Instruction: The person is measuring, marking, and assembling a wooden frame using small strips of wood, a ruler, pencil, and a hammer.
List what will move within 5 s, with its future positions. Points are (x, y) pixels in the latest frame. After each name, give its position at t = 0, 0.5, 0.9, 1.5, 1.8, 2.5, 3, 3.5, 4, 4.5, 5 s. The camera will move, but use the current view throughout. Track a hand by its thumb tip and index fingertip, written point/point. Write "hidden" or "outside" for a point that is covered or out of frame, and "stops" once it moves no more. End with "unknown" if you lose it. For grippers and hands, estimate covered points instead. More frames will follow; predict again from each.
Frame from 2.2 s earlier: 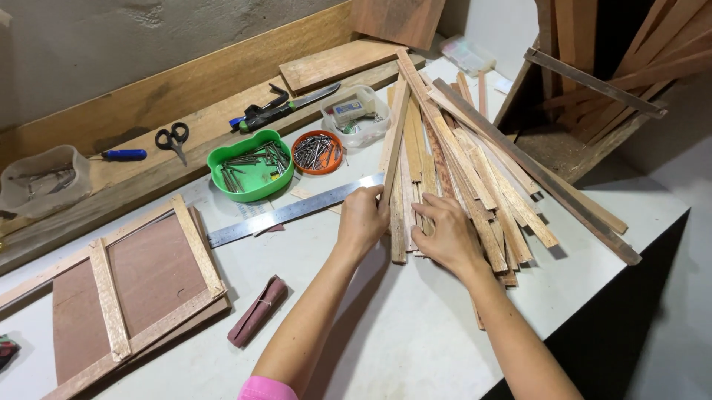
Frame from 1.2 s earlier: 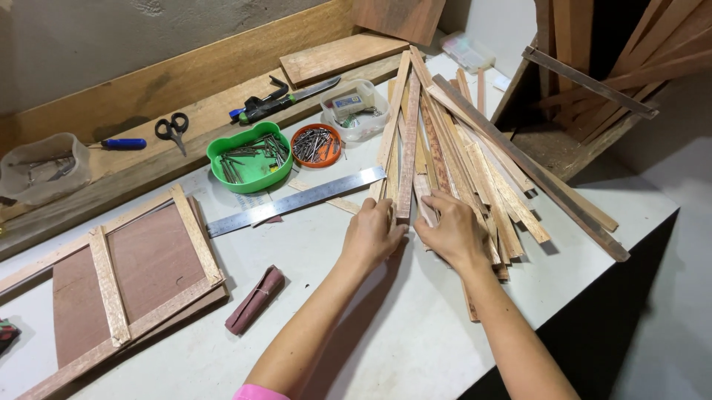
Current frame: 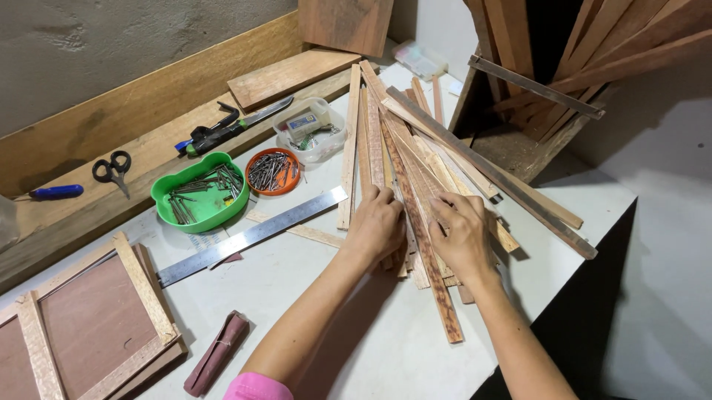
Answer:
short flat wooden strip: hidden hidden hidden hidden (365, 183) (289, 277) (219, 359) outside outside outside outside
bunch of thin wooden strips: (423, 172) (423, 167) (422, 166) (420, 163) (407, 164) (394, 213) (394, 213) (394, 213) hidden hidden hidden
left hand: (400, 222)/(397, 212) (386, 216)/(389, 199) (425, 234)/(422, 206) (413, 211)/(419, 186) (349, 197)/(349, 183) (234, 297)/(242, 285) (200, 383)/(194, 364) outside outside outside outside
right hand: (435, 221)/(435, 200) (444, 209)/(442, 196) (448, 202)/(444, 188) (442, 206)/(440, 193) (411, 209)/(413, 186) (306, 272)/(283, 257) (239, 353)/(200, 346) outside outside outside outside

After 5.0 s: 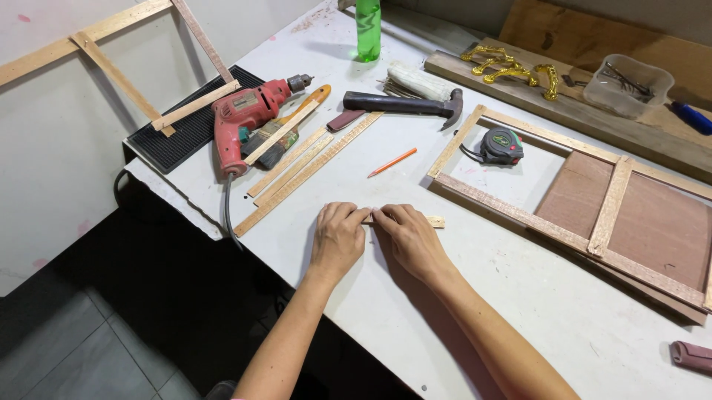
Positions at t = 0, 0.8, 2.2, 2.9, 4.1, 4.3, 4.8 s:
short flat wooden strip: (387, 219) (390, 223) (390, 223) (382, 208) stops
rolled maroon sandpaper: (694, 358) (694, 358) (552, 276) (384, 199) (387, 197) (390, 200) (362, 199)
left hand: (357, 223)/(366, 211) (514, 263)/(526, 247) (551, 290)/(554, 283) (385, 209)/(379, 191) (386, 202)/(383, 192) (390, 203)/(386, 199) (356, 210)/(356, 204)
right hand: (392, 231)/(375, 209) (535, 280)/(536, 250) (575, 295)/(575, 278) (404, 220)/(399, 208) (405, 218)/(401, 206) (411, 227)/(405, 207) (414, 224)/(409, 209)

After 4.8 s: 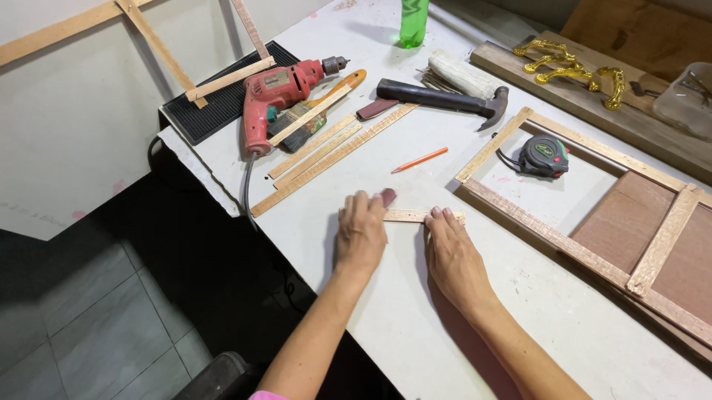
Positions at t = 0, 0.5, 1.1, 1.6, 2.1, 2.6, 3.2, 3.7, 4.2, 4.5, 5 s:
rolled maroon sandpaper: (384, 200) (390, 203) (424, 205) (411, 214) (401, 203) (370, 209) (370, 211) (383, 212) (418, 213) (372, 195) (411, 205)
left hand: (375, 211)/(376, 204) (376, 212)/(382, 200) (415, 213)/(418, 203) (401, 221)/(403, 192) (388, 215)/(393, 198) (365, 227)/(365, 206) (365, 227)/(369, 209) (376, 226)/(381, 213) (407, 223)/(415, 212) (364, 204)/(369, 197) (397, 219)/(404, 212)
right hand: (435, 236)/(432, 219) (435, 237)/(432, 218) (423, 205)/(432, 190) (426, 212)/(431, 200) (419, 235)/(423, 216) (428, 245)/(423, 217) (435, 244)/(431, 219) (440, 250)/(433, 217) (439, 233)/(431, 216) (444, 231)/(433, 215) (441, 245)/(436, 215)

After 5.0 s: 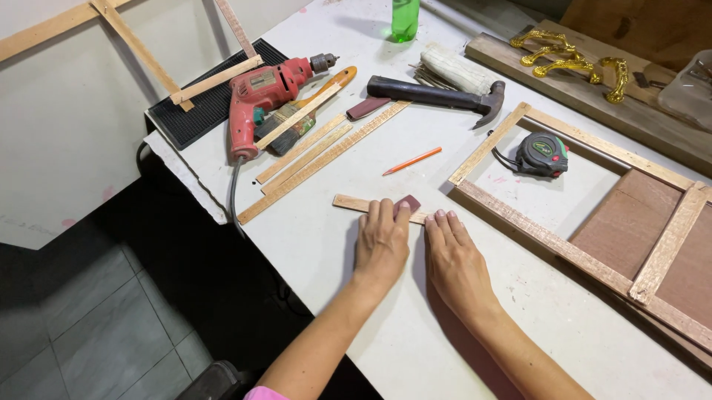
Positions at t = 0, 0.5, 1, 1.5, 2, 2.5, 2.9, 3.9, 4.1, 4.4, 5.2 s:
rolled maroon sandpaper: (406, 207) (422, 211) (376, 198) (344, 194) (408, 206) (384, 202) (361, 196) (395, 203) (419, 211) (352, 199) (370, 199)
left hand: (393, 221)/(401, 213) (409, 225)/(417, 215) (369, 214)/(375, 206) (340, 213)/(344, 199) (401, 225)/(411, 204) (376, 220)/(383, 200) (356, 213)/(365, 195) (390, 216)/(394, 201) (412, 228)/(418, 212) (348, 215)/(353, 202) (364, 216)/(369, 203)
right hand: (439, 247)/(434, 216) (440, 249)/(435, 217) (440, 246)/(435, 217) (444, 244)/(434, 217) (426, 230)/(421, 213) (429, 231)/(422, 215) (432, 228)/(425, 214) (435, 236)/(429, 215) (438, 247)/(431, 215) stops

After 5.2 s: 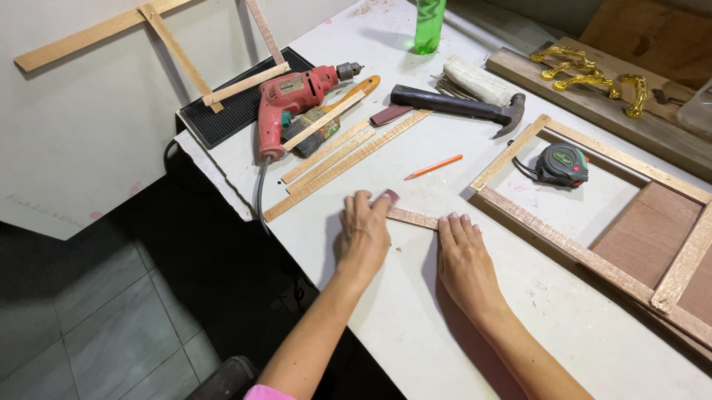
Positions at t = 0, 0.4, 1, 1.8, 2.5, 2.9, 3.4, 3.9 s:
short flat wooden strip: (414, 219) (415, 218) (413, 218) (412, 220) (415, 220) (399, 218) (389, 217) (391, 221)
rolled maroon sandpaper: (386, 200) (385, 203) (399, 205) (376, 201) (421, 224) (390, 225) (373, 222) (371, 226)
left hand: (380, 216)/(385, 204) (378, 220)/(385, 209) (390, 222)/(397, 212) (365, 219)/(374, 206) (400, 220)/(398, 194) (371, 239)/(373, 236) (368, 245)/(365, 240) (369, 247)/(367, 243)
right hand: (452, 244)/(447, 218) (451, 247)/(446, 218) (450, 248)/(446, 219) (450, 247)/(448, 220) (426, 246)/(429, 204) (402, 250)/(390, 218) (397, 248)/(379, 217) (403, 257)/(374, 222)

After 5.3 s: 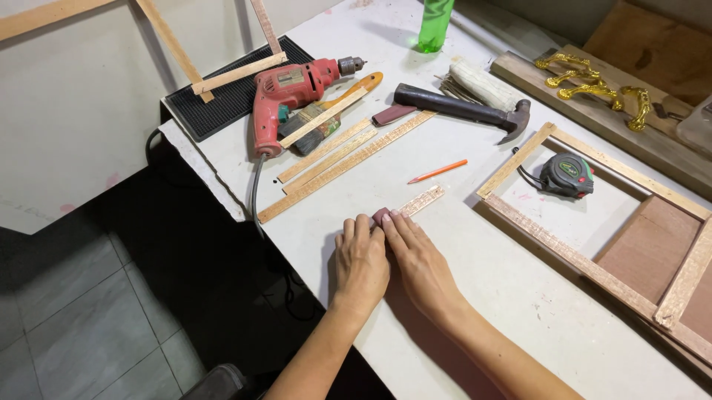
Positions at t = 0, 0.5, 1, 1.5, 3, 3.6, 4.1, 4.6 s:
rolled maroon sandpaper: (383, 218) (421, 193) (410, 206) (394, 213) (410, 203) (420, 198) (383, 212) (416, 201)
left hand: (374, 245)/(379, 230) (376, 243)/(380, 221) (376, 241)/(380, 221) (375, 238)/(381, 219) (366, 233)/(367, 229) (369, 232)/(367, 221) stops
right hand: (404, 251)/(388, 216) (444, 222)/(428, 188) (436, 236)/(417, 202) (409, 242)/(396, 208) (436, 232)/(415, 199) (443, 226)/(422, 194) (401, 248)/(384, 212) (434, 238)/(421, 198)

